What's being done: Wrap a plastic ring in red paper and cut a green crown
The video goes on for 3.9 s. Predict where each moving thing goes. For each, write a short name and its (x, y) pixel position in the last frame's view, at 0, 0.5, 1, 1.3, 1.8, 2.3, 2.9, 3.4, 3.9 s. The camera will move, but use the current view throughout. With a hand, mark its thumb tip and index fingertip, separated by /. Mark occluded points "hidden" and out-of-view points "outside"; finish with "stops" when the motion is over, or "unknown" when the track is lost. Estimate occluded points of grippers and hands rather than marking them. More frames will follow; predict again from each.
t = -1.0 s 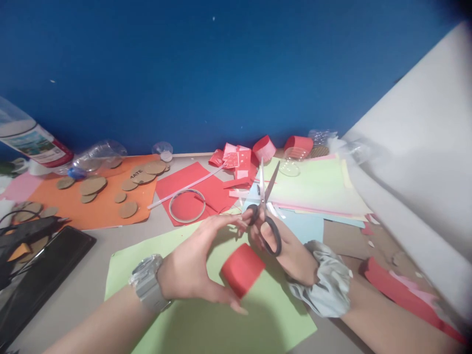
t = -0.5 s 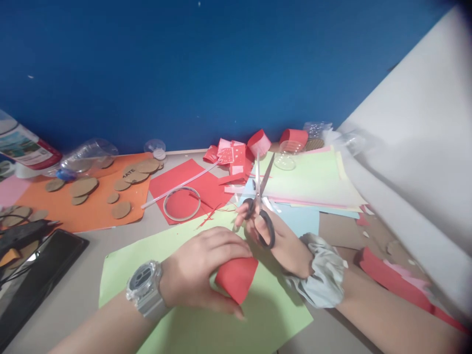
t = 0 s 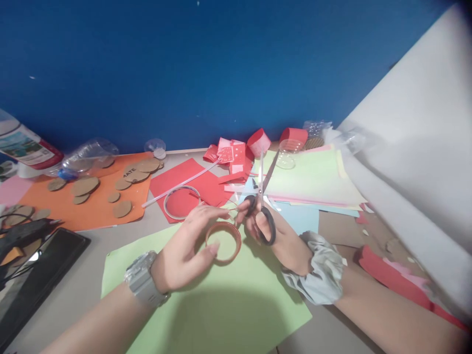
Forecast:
red paper-wrapped ring: (223, 243) (218, 304) stops
black-handled scissors: (260, 196) (244, 224) (242, 249) (240, 249) (238, 247) (240, 245) (242, 220) (281, 184) (278, 191)
left hand: (221, 242)/(230, 214) (201, 208)/(204, 200) (228, 246)/(229, 240) (219, 225)/(210, 232) (208, 216)/(207, 224) (211, 225)/(211, 226) (154, 187)/(161, 197) (168, 189)/(177, 195) (183, 193)/(188, 200)
right hand: (256, 211)/(241, 212) (239, 234)/(237, 237) (257, 260)/(253, 290) (250, 262)/(246, 289) (254, 259)/(247, 287) (254, 258)/(246, 284) (237, 249)/(222, 242) (294, 189)/(296, 181) (293, 200)/(287, 196)

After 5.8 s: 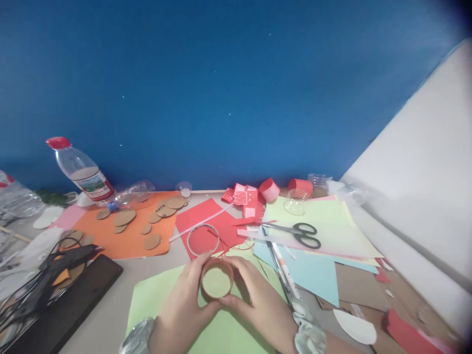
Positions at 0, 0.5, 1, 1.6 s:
red paper-wrapped ring: (217, 279) (219, 280) (219, 285) (167, 232)
left hand: (217, 294)/(210, 255) (220, 297)/(208, 252) (219, 302)/(210, 255) (182, 243)/(159, 219)
right hand: (220, 297)/(219, 261) (222, 302)/(224, 257) (220, 306)/(226, 271) (231, 281)/(230, 257)

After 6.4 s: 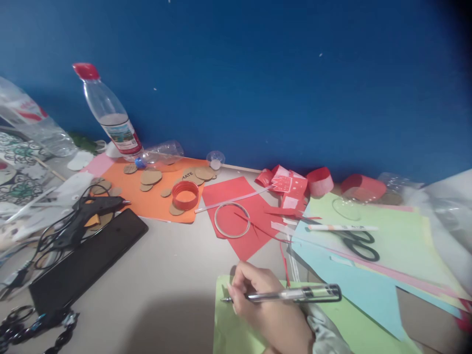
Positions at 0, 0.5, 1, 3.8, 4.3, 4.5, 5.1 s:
black and clear pen: (284, 295) (284, 297) (288, 296) (303, 294) (303, 286) (310, 298) (312, 297)
right hand: (232, 288)/(243, 297) (229, 292)/(243, 294) (227, 283)/(237, 293) (237, 267)/(250, 284) (240, 272)/(254, 291) (241, 272)/(256, 291) (245, 275)/(258, 293)

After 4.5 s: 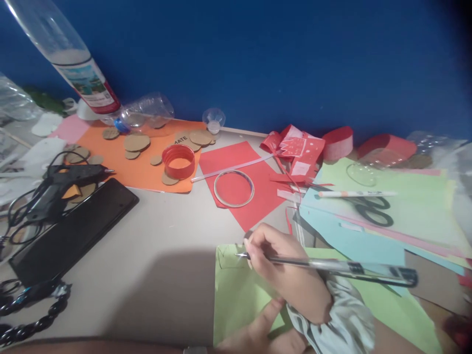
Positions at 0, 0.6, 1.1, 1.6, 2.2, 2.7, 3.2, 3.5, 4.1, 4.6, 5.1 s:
black and clear pen: (324, 265) (324, 263) (329, 261) (328, 260) (333, 264) (334, 249) (339, 261) (337, 261) (328, 260) (346, 251) (303, 282)
right hand: (244, 241)/(259, 259) (248, 244)/(262, 261) (251, 238)/(266, 256) (252, 238)/(265, 255) (253, 240)/(268, 257) (258, 233)/(268, 249) (255, 248)/(269, 264) (255, 248)/(269, 267) (256, 248)/(270, 265) (274, 228)/(275, 252) (248, 242)/(247, 239)

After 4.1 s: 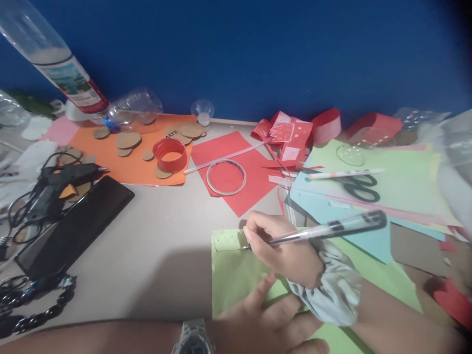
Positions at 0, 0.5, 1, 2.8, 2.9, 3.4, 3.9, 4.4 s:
black and clear pen: (313, 233) (328, 222) (293, 256) hidden hidden (294, 243) (328, 265) (325, 237)
left hand: outside/(319, 342) outside/(320, 337) (295, 349)/(319, 324) outside/(290, 307) outside/(290, 307) unknown
right hand: (248, 230)/(262, 243) (262, 208)/(264, 230) (239, 224)/(240, 222) unknown

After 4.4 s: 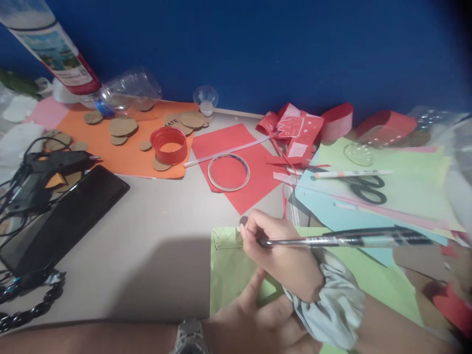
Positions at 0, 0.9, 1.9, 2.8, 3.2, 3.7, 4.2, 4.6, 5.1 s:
large light green paper sheet: (308, 300) (308, 300) (308, 300) (308, 300) (308, 300) (298, 309) (296, 302) (300, 300) (307, 307)
black and clear pen: (336, 241) (339, 245) (314, 236) (311, 212) (309, 204) (325, 209) stops
left hand: (301, 338)/(321, 328) (298, 341)/(315, 334) (300, 339)/(323, 334) (299, 345)/(315, 327) outside/(320, 337) (229, 241)/(224, 214) (230, 246)/(228, 217) (236, 237)/(228, 243) (237, 241)/(225, 237)

